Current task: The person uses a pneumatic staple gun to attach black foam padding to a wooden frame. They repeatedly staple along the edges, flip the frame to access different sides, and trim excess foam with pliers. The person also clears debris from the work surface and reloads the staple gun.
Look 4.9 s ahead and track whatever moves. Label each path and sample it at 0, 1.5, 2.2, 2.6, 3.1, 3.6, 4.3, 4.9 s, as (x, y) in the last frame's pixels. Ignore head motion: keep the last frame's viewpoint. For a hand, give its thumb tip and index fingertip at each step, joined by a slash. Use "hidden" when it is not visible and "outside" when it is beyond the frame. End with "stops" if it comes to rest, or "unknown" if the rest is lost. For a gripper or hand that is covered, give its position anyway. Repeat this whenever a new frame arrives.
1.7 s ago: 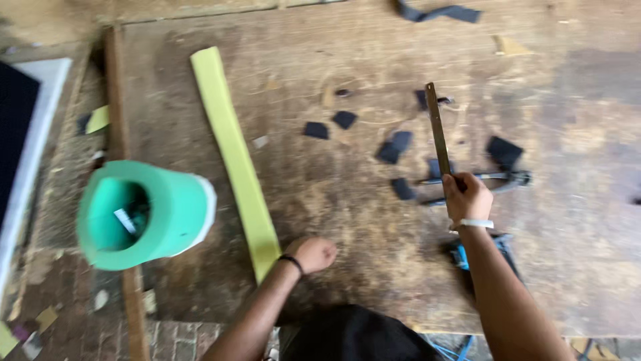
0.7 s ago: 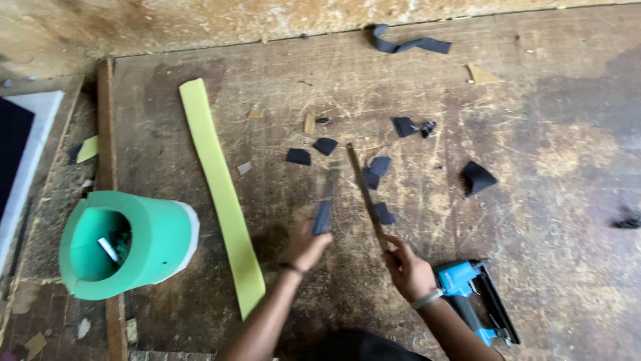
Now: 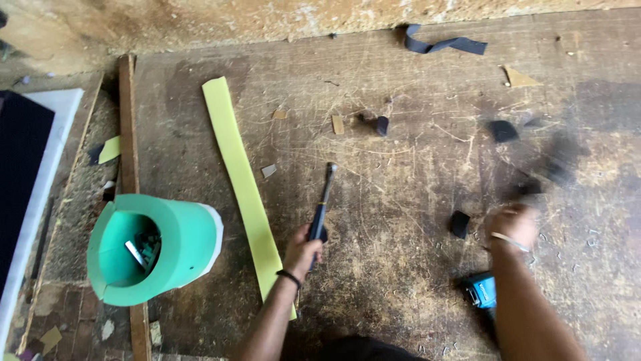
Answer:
blue-handled pliers: (322, 209) (324, 200) (394, 226) (436, 256) (438, 249) (437, 245) (397, 228) (401, 210)
long flat metal blade: hidden hidden hidden hidden outside outside (385, 98) (572, 108)
left hand: (321, 243)/(322, 230) (328, 240)/(329, 215) (375, 261)/(382, 240) (404, 280)/(410, 258) (402, 275)/(406, 254) (397, 274)/(402, 254) (383, 261)/(379, 246) (386, 248)/(383, 234)
right hand: (497, 209)/(509, 209) (366, 203)/(369, 203) outside (552, 332)/(555, 335) outside outside (425, 134)/(427, 127) (548, 157)/(544, 160)

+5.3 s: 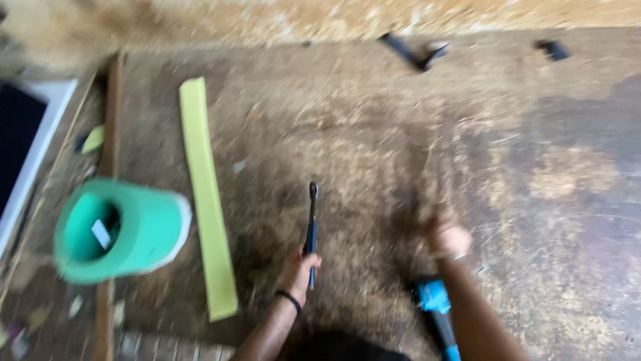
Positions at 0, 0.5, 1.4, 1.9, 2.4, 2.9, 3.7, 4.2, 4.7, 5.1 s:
blue-handled pliers: (311, 231) (230, 289) (191, 319) (209, 295) (218, 291) stops
long flat metal blade: (439, 175) (380, 217) (264, 300) (270, 269) (238, 235) stops
long yellow foam strip: (207, 199) (207, 199) (207, 199) (207, 199) (197, 235) (238, 257) outside hidden hidden hidden
left hand: (318, 261)/(316, 257) (251, 314)/(250, 297) (228, 333)/(223, 323) (247, 306)/(238, 301) (217, 316)/(194, 297) (243, 339)/(242, 320) outside/(307, 360) outside outside (141, 353)/(140, 340)
right hand: (426, 220)/(433, 220) (338, 221)/(338, 205) (297, 312)/(301, 300) (293, 311)/(294, 297) (271, 347)/(278, 336) (236, 326)/(250, 312) outside outside outside outside/(196, 323)

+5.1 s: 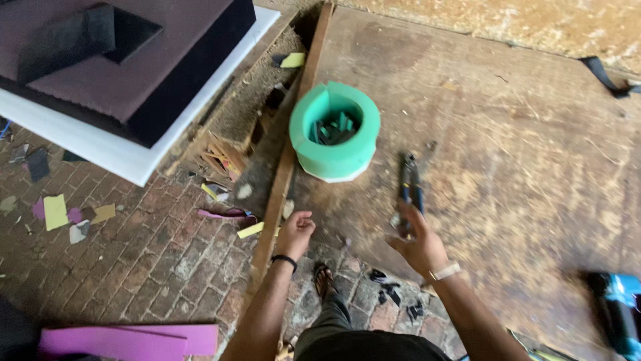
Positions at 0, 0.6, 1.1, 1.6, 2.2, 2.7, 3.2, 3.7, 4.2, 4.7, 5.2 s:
blue pneumatic staple gun: (618, 311) (618, 311) (618, 311) (629, 325) (590, 232) (534, 203) (482, 168) (420, 98) (440, 130) (454, 170) (477, 185)
green foam staple container: (334, 130) (352, 120) (376, 84) stops
strip of staples: hidden hidden hidden hidden hidden hidden hidden hidden hidden (429, 107) (463, 142)
left hand: (313, 225)/(310, 216) (308, 195)/(306, 189) (349, 204)/(351, 200) (426, 215)/(428, 211) (552, 238)/(554, 201) (513, 209)/(510, 177) (428, 161)/(426, 165) (366, 101)/(369, 97) (385, 92)/(384, 92) (407, 113)/(404, 108) (446, 148)/(450, 142)
right hand: (390, 243)/(404, 208) (373, 140)/(383, 127) (416, 177)/(437, 160) (578, 314)/(637, 325) (590, 231)/(564, 222) (543, 204)/(518, 197) (507, 156)/(487, 162) (418, 80)/(417, 84) (450, 117)/(437, 117) (473, 168)/(454, 161) (497, 187)/(477, 176)

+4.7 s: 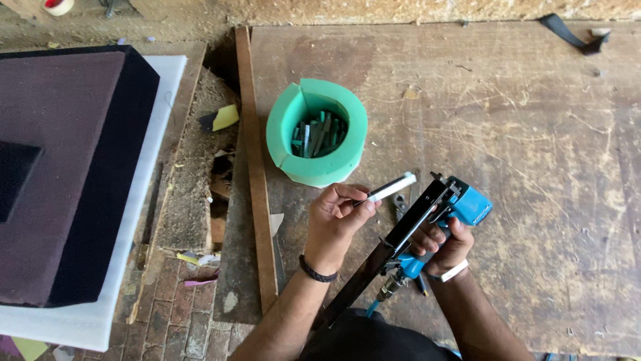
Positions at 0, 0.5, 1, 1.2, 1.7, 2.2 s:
blue pneumatic staple gun: (437, 223) (505, 259) (555, 271) (597, 275) outside (603, 267)
strip of staples: (391, 188) (445, 226) (495, 249) hidden hidden hidden
left hand: (368, 202)/(362, 194) (428, 238)/(431, 231) (479, 258)/(480, 247) (458, 264)/(459, 249) (461, 218)/(470, 240) (440, 220)/(463, 234)
right hand: (458, 221)/(433, 213) (492, 241)/(464, 228) (515, 245)/(489, 234) (544, 232)/(515, 224) (518, 218)/(484, 202) (481, 212)/(470, 206)

